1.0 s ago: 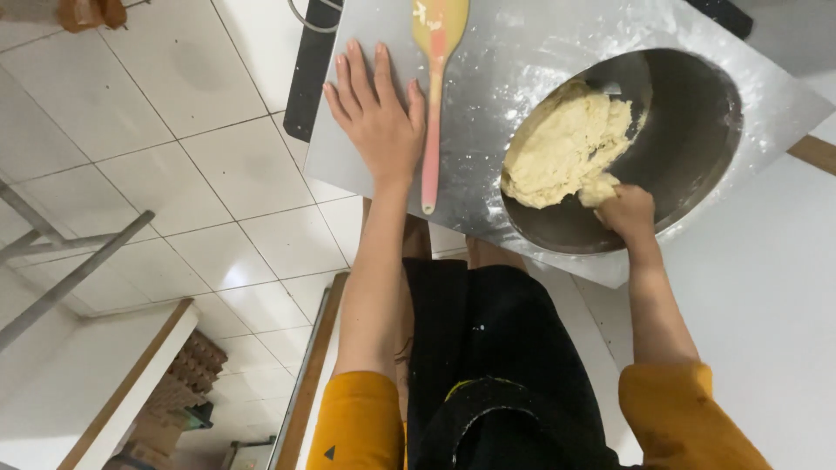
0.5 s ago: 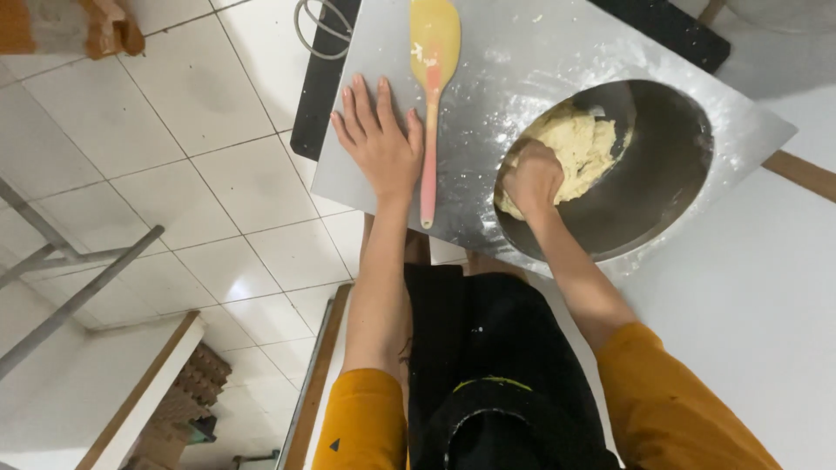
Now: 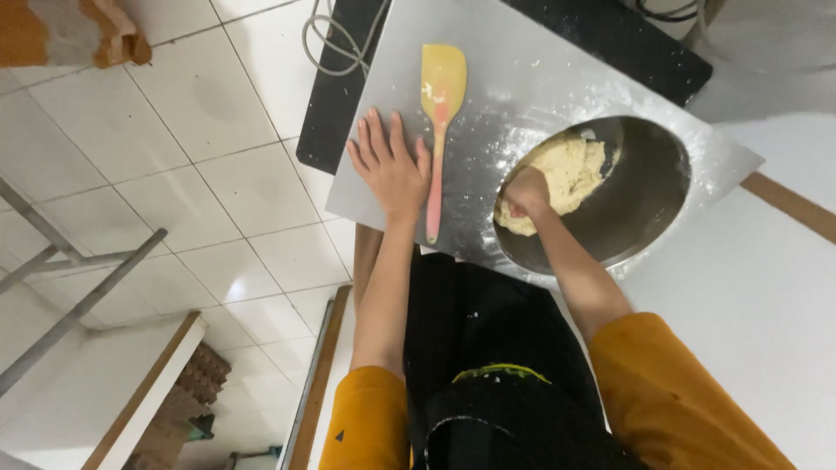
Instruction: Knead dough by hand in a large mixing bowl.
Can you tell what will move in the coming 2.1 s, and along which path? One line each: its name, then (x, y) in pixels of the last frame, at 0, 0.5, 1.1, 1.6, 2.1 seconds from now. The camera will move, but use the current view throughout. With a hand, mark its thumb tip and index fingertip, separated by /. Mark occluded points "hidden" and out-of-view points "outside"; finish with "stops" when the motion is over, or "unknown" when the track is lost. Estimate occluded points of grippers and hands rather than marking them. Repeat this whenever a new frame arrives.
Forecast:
yellow spatula with pink handle: (440, 127) (433, 108) (353, 181) (322, 253) (293, 350)
large mass of pale dough: (562, 176) (565, 165) (543, 153) (559, 111) (559, 111)
small piece of pale dough: hidden hidden hidden (690, 253) (723, 354)
left hand: (419, 144)/(393, 119) (440, 157)/(414, 136) (369, 227)/(360, 222) (354, 290)/(346, 287) (334, 373)/(326, 370)
right hand: (509, 199)/(511, 208) (529, 165)/(524, 172) (561, 125)/(559, 109) (678, 276)/(710, 229) (765, 364)/(749, 344)

